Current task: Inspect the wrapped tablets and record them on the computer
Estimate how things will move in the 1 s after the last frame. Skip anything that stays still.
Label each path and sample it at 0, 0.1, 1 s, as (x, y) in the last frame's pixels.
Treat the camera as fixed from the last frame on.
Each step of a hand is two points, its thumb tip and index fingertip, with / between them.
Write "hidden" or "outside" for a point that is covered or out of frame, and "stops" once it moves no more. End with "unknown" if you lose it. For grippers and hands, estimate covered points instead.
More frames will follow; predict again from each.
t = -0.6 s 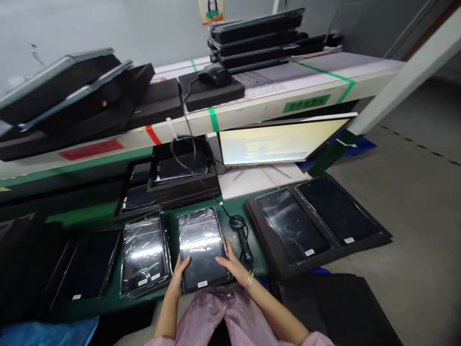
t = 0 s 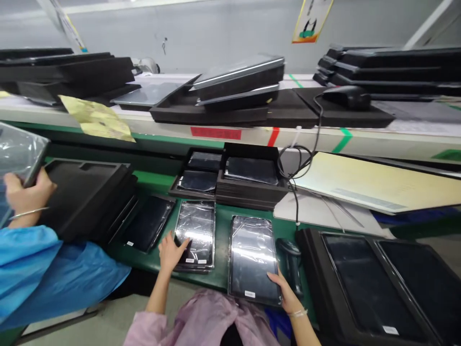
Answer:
wrapped tablet with two labels: (196, 234) (195, 234) (180, 226)
wrapped tablet with one label: (254, 259) (254, 259) (209, 247)
left hand: (189, 239)/(175, 232) (185, 239)/(177, 235) (170, 221)/(164, 216)
right hand: (270, 273)/(266, 259) (267, 272)/(265, 259) (222, 258)/(227, 245)

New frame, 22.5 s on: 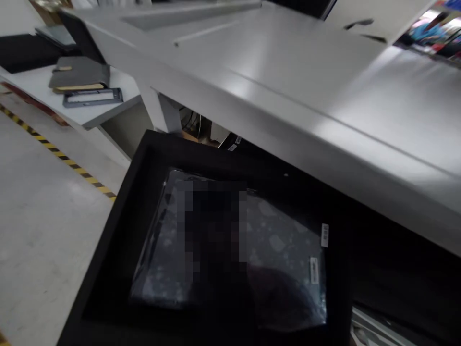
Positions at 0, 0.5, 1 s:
black foam tray holding a tablet: hidden (233, 276) (250, 213)

